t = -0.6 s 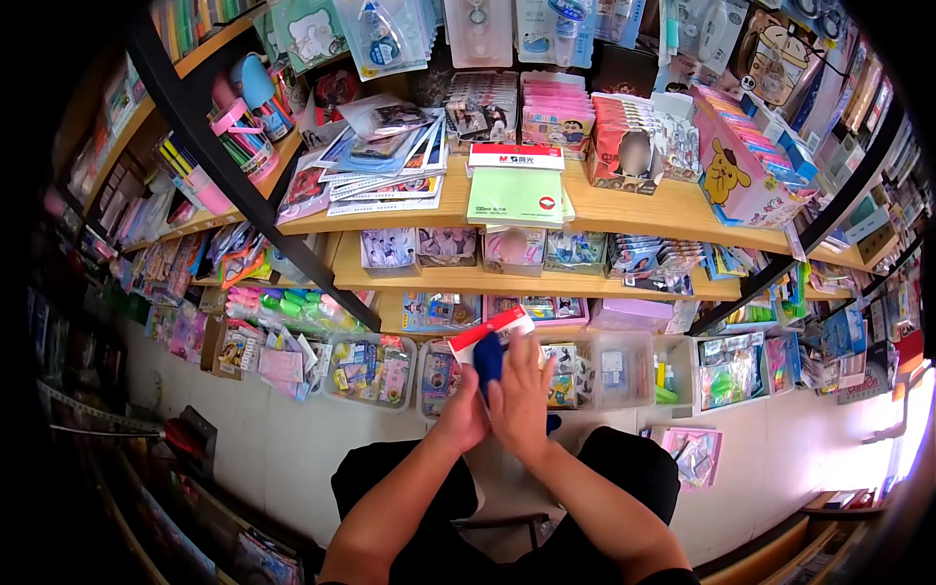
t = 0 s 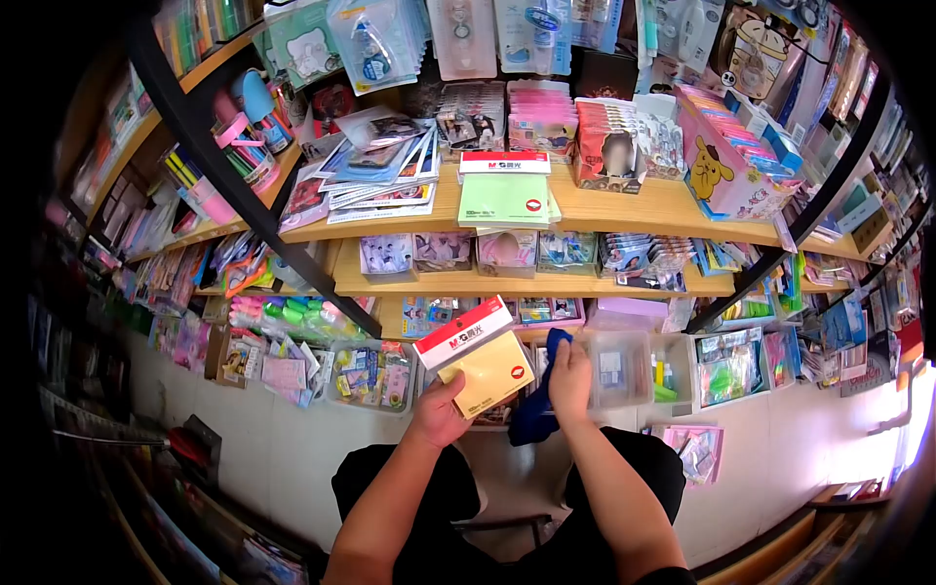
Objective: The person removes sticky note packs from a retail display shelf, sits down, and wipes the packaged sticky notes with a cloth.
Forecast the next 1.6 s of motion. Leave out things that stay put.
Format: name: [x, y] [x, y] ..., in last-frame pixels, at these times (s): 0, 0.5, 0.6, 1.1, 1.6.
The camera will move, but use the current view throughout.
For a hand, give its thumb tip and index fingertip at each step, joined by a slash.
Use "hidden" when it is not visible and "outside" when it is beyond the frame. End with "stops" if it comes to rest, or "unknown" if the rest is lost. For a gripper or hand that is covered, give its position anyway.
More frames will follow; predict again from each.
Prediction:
yellow sticky note pack: [477, 361] [510, 382] [509, 381] [507, 390] [500, 400]
dark blue cloth: [540, 398] [520, 361] [526, 360] [549, 388] [524, 377]
left hand: [458, 372]/[480, 350] [517, 403]/[520, 385] [516, 401]/[518, 383] [501, 404]/[510, 381] [492, 402]/[506, 383]
right hand: [564, 341]/[561, 349] [513, 365]/[523, 356] [521, 358]/[530, 350] [551, 345]/[555, 340] [515, 380]/[521, 367]

